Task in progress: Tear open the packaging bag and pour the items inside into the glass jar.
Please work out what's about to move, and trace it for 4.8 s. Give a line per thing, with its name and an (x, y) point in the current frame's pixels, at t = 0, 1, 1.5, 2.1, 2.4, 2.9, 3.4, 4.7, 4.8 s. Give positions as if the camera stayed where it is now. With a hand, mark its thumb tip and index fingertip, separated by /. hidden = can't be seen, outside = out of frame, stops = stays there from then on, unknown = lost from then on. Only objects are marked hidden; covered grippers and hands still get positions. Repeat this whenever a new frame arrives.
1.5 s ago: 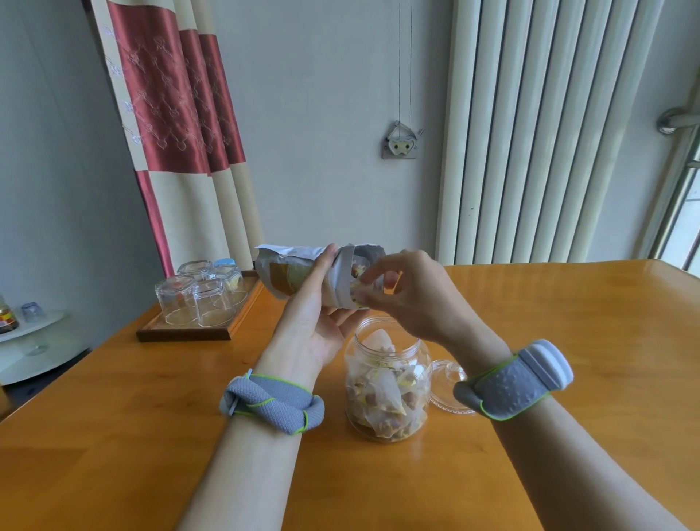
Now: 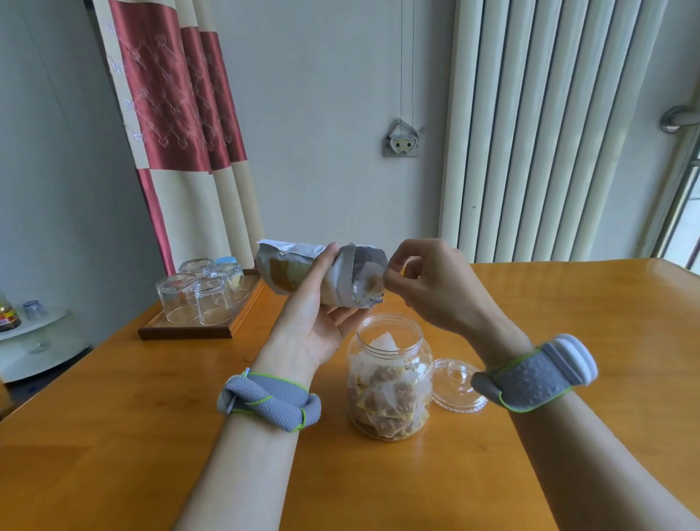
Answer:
silver pouch with yellow label: (317, 274) (336, 268) (304, 270) (322, 265) (340, 261) (333, 264) (307, 270) (347, 211) (341, 215)
mesh tea bag: hidden hidden (396, 314) (392, 346) hidden hidden hidden hidden hidden
left hand: (344, 245)/(354, 262) (358, 242)/(377, 260) (326, 242)/(335, 256) (344, 240)/(357, 254) (379, 244)/(386, 256) (360, 239)/(375, 252) (330, 242)/(344, 258) (399, 256)/(347, 227) (393, 255)/(344, 233)
right hand: (387, 270)/(389, 279) (365, 284)/(372, 292) (392, 296)/(405, 301) (361, 279)/(358, 267) (388, 281)/(373, 278) (372, 276)/(378, 278) (394, 266)/(406, 274) (378, 261)/(344, 248) (383, 255)/(342, 254)

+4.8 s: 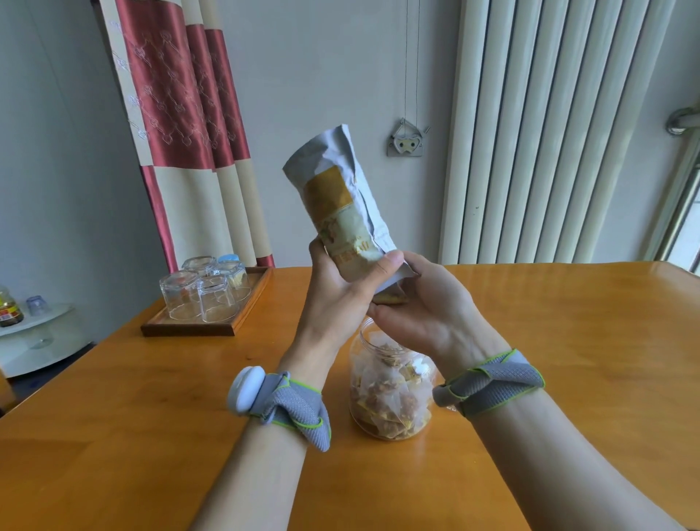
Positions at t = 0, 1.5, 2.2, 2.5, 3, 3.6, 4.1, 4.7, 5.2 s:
silver pouch with yellow label: (346, 214) (318, 273) (316, 270) (318, 270) (327, 257) (329, 259) (335, 262) (340, 248) (368, 262)
mesh tea bag: hidden (399, 331) (401, 346) (400, 362) hidden hidden hidden hidden hidden
mesh tea bag: hidden (367, 298) (357, 291) (360, 291) (367, 291) (381, 289) (394, 339) stops
left hand: (398, 254)/(348, 232) (354, 246)/(359, 270) (349, 244)/(347, 267) (352, 244)/(349, 268) (363, 243)/(361, 258) (339, 230)/(356, 254) (317, 226)/(359, 255) (362, 242)/(369, 257) (324, 253)/(321, 254)
right hand: (388, 254)/(346, 253) (407, 322)/(406, 302) (387, 381)/(377, 338) (396, 404)/(376, 353) (377, 340)/(378, 326) (383, 286)/(393, 298) (386, 304)/(393, 300) (378, 273)/(374, 245) (418, 257)/(409, 247)

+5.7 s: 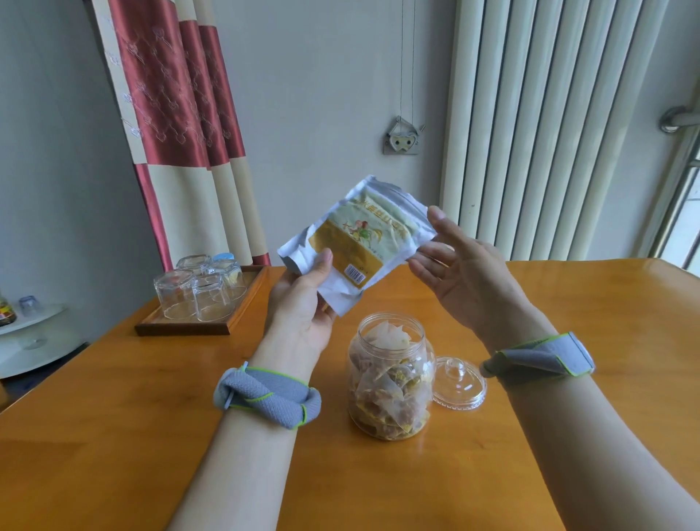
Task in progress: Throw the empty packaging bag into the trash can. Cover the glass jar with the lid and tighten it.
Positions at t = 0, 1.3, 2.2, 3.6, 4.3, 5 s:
silver pouch with yellow label: (357, 241) (670, 418) hidden hidden hidden hidden
left hand: (334, 255)/(330, 249) (547, 370)/(556, 387) unknown
right hand: (429, 216)/(415, 227) outside unknown

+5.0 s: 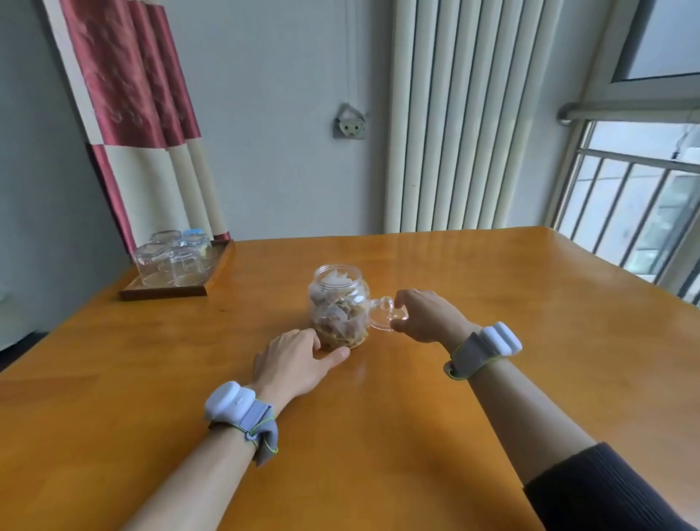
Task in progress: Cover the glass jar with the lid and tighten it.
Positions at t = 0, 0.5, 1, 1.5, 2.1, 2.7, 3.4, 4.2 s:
clear glass jar: (339, 308) (340, 306) (357, 317) (365, 320) (365, 320) (366, 322) (361, 326) (352, 314)
clear lid with knob: (384, 313) (389, 316) (383, 254) (365, 279) (363, 281) (361, 284) (356, 284) (354, 262)
left hand: (349, 347)/(319, 347) (364, 332)/(319, 303) (377, 341)/(337, 300) (385, 344)/(347, 299) (384, 344)/(346, 298) (385, 345)/(348, 299) (377, 344)/(344, 298) (368, 327)/(337, 284)
right hand: (392, 321)/(398, 305) (386, 304)/(379, 296) (387, 245)/(377, 232) (364, 269)/(350, 260) (349, 272)/(353, 259) (346, 276)/(363, 269) (343, 311)/(339, 271) (339, 273)/(336, 251)

